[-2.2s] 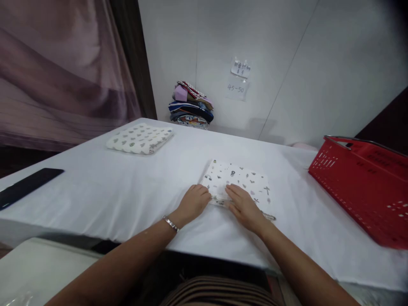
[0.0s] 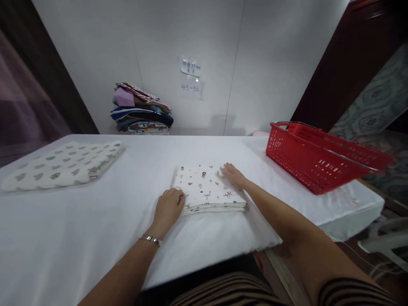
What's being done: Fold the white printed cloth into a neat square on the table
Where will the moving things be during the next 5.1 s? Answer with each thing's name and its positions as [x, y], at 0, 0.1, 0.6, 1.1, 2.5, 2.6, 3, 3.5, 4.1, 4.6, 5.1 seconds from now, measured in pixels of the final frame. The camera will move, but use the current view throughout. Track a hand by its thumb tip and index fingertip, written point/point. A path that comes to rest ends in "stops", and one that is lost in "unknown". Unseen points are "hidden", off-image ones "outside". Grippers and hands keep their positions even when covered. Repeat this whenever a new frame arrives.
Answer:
folded white cloth with small mixed prints: [207, 186] [208, 187] [209, 187] [221, 185] stops
left hand: [183, 197]/[184, 198] [184, 196]/[185, 198] [185, 196]/[185, 198] [205, 217]/[211, 208] [193, 206]/[199, 203] [192, 205]/[198, 203] [192, 205]/[198, 202] [192, 192]/[194, 195] [199, 190]/[196, 195] [198, 192]/[195, 196] [196, 190]/[194, 193]
right hand: [223, 172]/[224, 167] [232, 172]/[232, 168] [236, 192]/[238, 195] [252, 180]/[253, 178] [207, 207]/[198, 199] [208, 206]/[199, 198] [213, 199]/[209, 192] [214, 196]/[211, 191] [214, 195]/[212, 191] [212, 198]/[210, 192] [205, 210]/[199, 199]

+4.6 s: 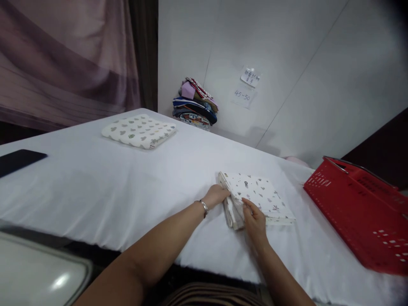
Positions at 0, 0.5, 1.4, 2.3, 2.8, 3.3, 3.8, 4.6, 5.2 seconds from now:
folded white cloth with small mixed prints: [254, 197] [255, 198] [254, 198] [252, 197] [251, 197] [248, 199] [245, 197] [251, 196] [252, 196]
left hand: [230, 194]/[226, 198] [228, 192]/[226, 194] [227, 187]/[225, 189] [222, 187]/[221, 191] [222, 183]/[220, 188] [224, 182]/[221, 189] stops
right hand: [245, 207]/[241, 200] [234, 215]/[231, 202] [234, 191]/[230, 185] [227, 184]/[222, 175] [226, 185]/[220, 176] [233, 191]/[232, 181] [253, 189]/[252, 182] [230, 188]/[227, 183] [237, 209]/[235, 213]

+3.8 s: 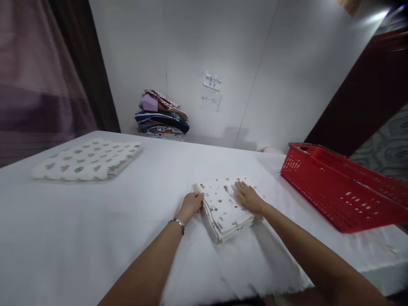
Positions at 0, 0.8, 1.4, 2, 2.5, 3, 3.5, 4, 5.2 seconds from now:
folded white cloth with small mixed prints: [228, 205] [233, 203] [234, 203] [232, 201] [233, 204] [230, 204] [226, 202] [225, 204] [246, 198]
left hand: [203, 195]/[201, 203] [203, 195]/[202, 204] [204, 194]/[202, 205] [208, 193]/[203, 204] [207, 196]/[204, 203] [207, 196]/[203, 201] [206, 195]/[203, 201] [206, 196]/[204, 200] [222, 190]/[219, 195]
right hand: [234, 194]/[233, 186] [210, 201]/[206, 196] [220, 223]/[219, 227] [216, 230]/[213, 232] [212, 192]/[208, 186] [206, 188]/[208, 178] [219, 181]/[221, 173] [229, 178]/[231, 172] [271, 190]/[273, 190]

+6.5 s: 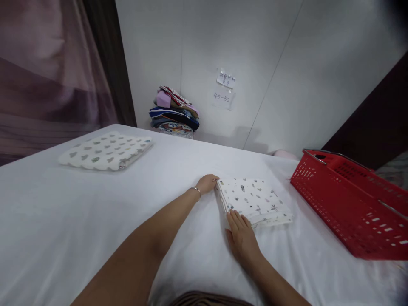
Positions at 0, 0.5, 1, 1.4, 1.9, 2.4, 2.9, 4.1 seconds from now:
right hand: [232, 229]/[226, 214] [235, 222]/[231, 212] [230, 210]/[232, 215] [233, 209]/[232, 215] [229, 213]/[231, 214] [229, 215]/[230, 216] [227, 222]/[227, 221] [282, 222]/[276, 214]

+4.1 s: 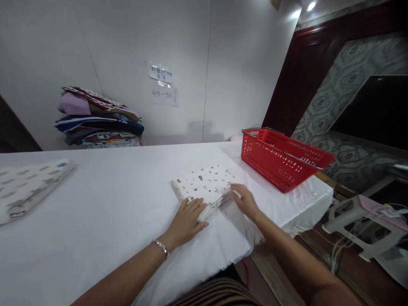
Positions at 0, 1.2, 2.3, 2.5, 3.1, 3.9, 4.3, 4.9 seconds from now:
folded white cloth with small mixed prints: [207, 187] [204, 188] [204, 192] [193, 201] [187, 211] [188, 210] [180, 194] [177, 195]
left hand: [205, 221]/[207, 204] [180, 216]/[186, 202] [204, 208]/[215, 200] [180, 211]/[192, 206] [148, 213]/[148, 207] [160, 200]/[158, 201] [153, 185]/[145, 186] [156, 204]/[146, 202]
right hand: [233, 194]/[228, 190] [233, 190]/[231, 193] [229, 194]/[226, 191] [225, 215]/[220, 210] [201, 186]/[203, 184] [189, 183]/[192, 184] [188, 175]/[193, 173] [201, 195]/[206, 186]

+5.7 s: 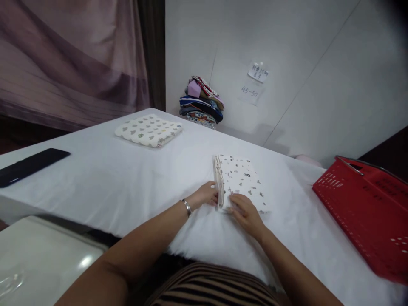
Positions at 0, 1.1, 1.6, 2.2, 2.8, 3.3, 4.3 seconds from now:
left hand: [222, 192]/[218, 185] [222, 201]/[222, 203] [225, 204]/[224, 208] [220, 177]/[221, 178] [224, 161]/[225, 157] [227, 161]/[224, 155] [234, 166]/[227, 157]
right hand: [233, 208]/[230, 197] [231, 207]/[227, 198] [227, 210]/[226, 197] [226, 211]/[221, 198] [222, 217]/[219, 200] [272, 199]/[268, 192] [254, 183]/[260, 176]

